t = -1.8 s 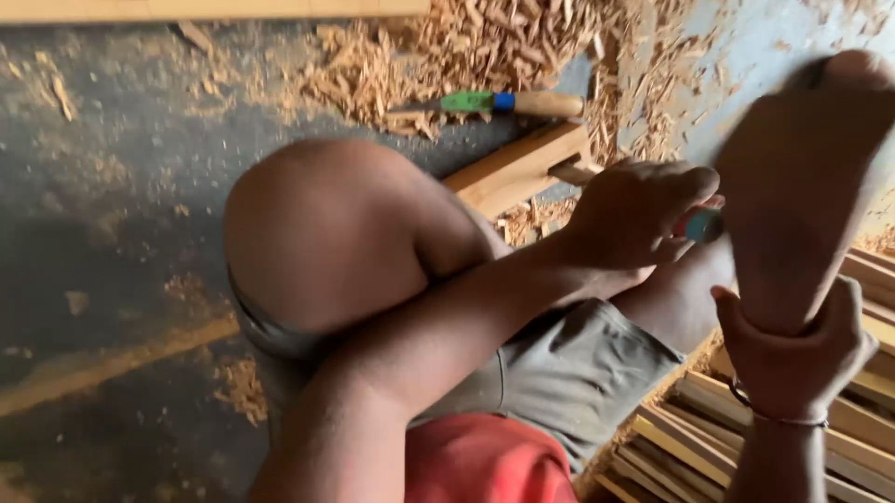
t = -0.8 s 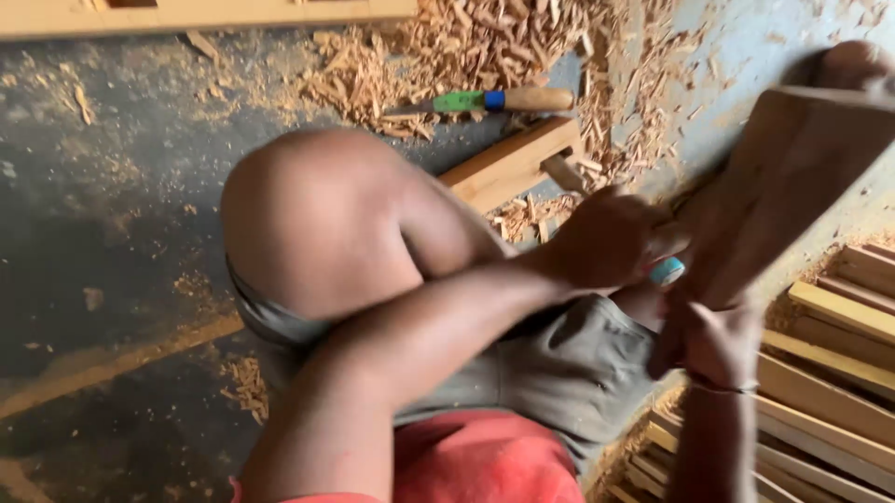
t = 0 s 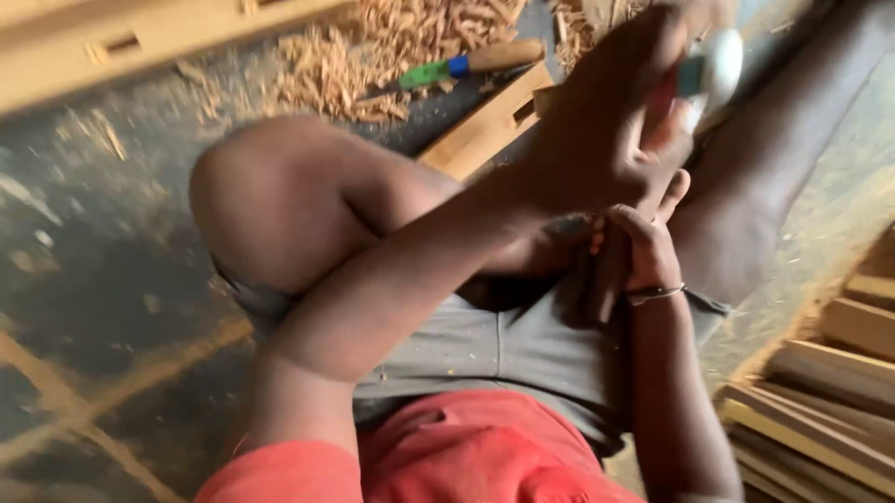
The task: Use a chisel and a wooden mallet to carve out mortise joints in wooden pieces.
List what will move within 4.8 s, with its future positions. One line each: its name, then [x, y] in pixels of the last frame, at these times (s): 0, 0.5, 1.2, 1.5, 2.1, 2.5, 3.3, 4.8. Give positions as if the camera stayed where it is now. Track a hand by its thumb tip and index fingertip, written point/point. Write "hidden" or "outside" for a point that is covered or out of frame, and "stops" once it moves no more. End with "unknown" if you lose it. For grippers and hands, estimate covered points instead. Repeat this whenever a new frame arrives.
wooden mallet: [626, 210] [661, 150] [727, 131] [687, 160] [669, 152] [680, 146] [662, 109] [669, 98]
red and teal handled chisel: [664, 87] [660, 102] [656, 119] outside [493, 46] [493, 46] outside outside
wooden workpiece with mortise: [487, 129] [487, 129] [487, 129] [487, 129] [522, 133] [527, 103] [515, 100] [546, 96]
right hand: [613, 205]/[615, 196] [621, 196]/[687, 159] [712, 213]/[766, 201] [630, 207]/[656, 198] [631, 183]/[622, 186] [642, 169]/[628, 181] [615, 163]/[610, 170] [615, 144]/[614, 145]

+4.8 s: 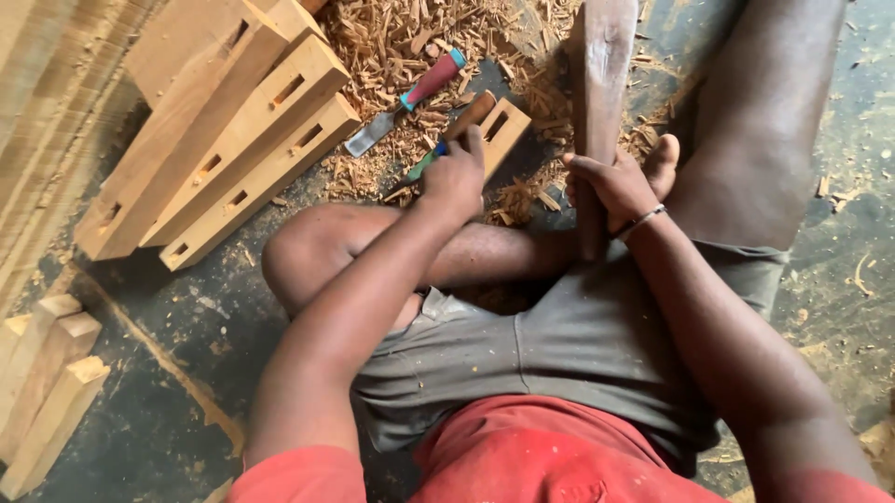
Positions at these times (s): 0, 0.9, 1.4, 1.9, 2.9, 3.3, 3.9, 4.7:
wooden mallet: [598, 105] [607, 113] [619, 98] [616, 104] [731, 166] [771, 112] [597, 52] [775, 77]
wooden-handled chisel with green and blue tape: [441, 148] [441, 148] [463, 134] [502, 75] [530, 90] [523, 91] [511, 89] [507, 98]
wooden workpiece with mortise: [492, 147] [479, 165] [472, 170] stops
left hand: [487, 195]/[470, 116] [489, 181]/[448, 132] [466, 111]/[461, 85] [532, 64]/[508, 59] [558, 102]/[545, 85] [540, 100]/[523, 93] [527, 109]/[516, 93] [536, 91]/[516, 96]
right hand: [567, 158]/[576, 159] [583, 163]/[589, 166] [584, 163]/[587, 162] [595, 159]/[598, 159] [711, 167]/[702, 130] [756, 97]/[725, 97] [650, 89]/[690, 53] [692, 72]/[682, 78]

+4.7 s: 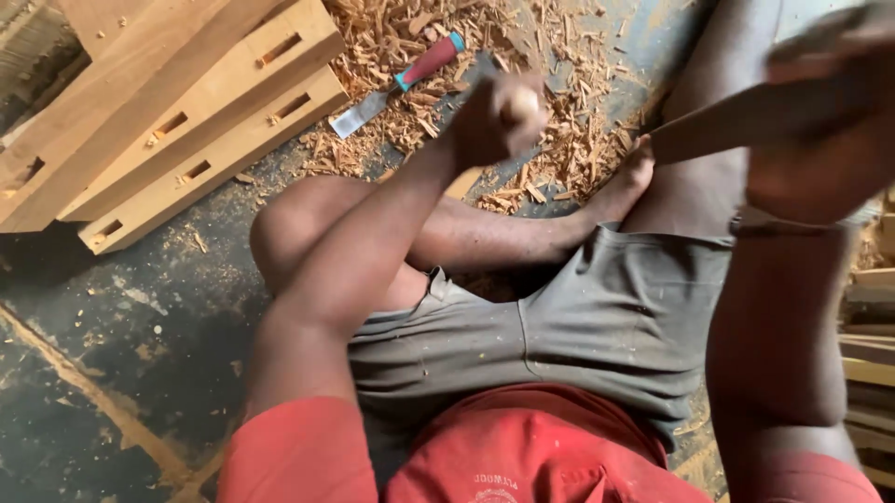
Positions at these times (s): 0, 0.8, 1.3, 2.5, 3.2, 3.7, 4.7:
wooden mallet: [825, 101] [810, 72] [803, 58] [599, 55] [604, 80] [621, 113] [779, 105]
red and teal handled chisel: [400, 84] [400, 84] [400, 84] [400, 84] [406, 76] [442, 62] [531, 93]
wooden-handled chisel with green and blue tape: [515, 109] [507, 106] [494, 105] [454, 111] [428, 122] [415, 128] [415, 128]
left hand: [548, 103]/[527, 107] [532, 116]/[518, 111] [522, 118]/[503, 112] [497, 71]/[456, 97] [478, 93]/[457, 57] [448, 82]/[433, 52] [564, 99]/[548, 100]
right hand: [745, 91]/[728, 97] [692, 113]/[706, 95] [647, 79]/[693, 53] [587, 116]/[588, 126] [583, 145]/[587, 143] [595, 146]/[600, 146] [681, 126]/[697, 110]

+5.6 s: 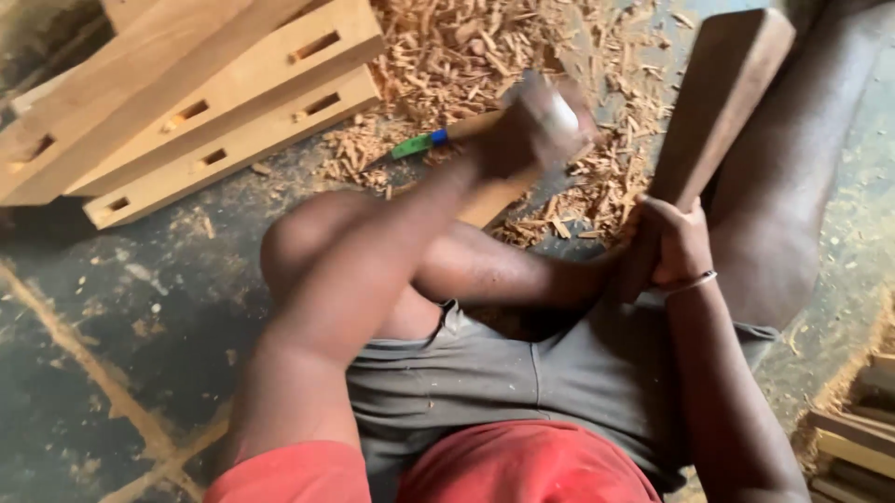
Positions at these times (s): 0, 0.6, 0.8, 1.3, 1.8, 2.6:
wooden mallet: [699, 133] [688, 134] [719, 110] [633, 143] [686, 119] [795, 113]
red and teal handled chisel: [552, 119] [571, 127] [567, 121] [565, 101] [563, 79] [585, 113]
left hand: [626, 149]/[602, 143] [632, 133]/[593, 134] [623, 131]/[590, 134] [606, 128]/[587, 128] [622, 64]/[581, 79] [642, 116]/[602, 121]
right hand: [642, 191]/[644, 194] [640, 193]/[638, 202] [651, 207]/[671, 188] [698, 188]/[735, 174] [638, 181]/[637, 187] [695, 202]/[706, 183]

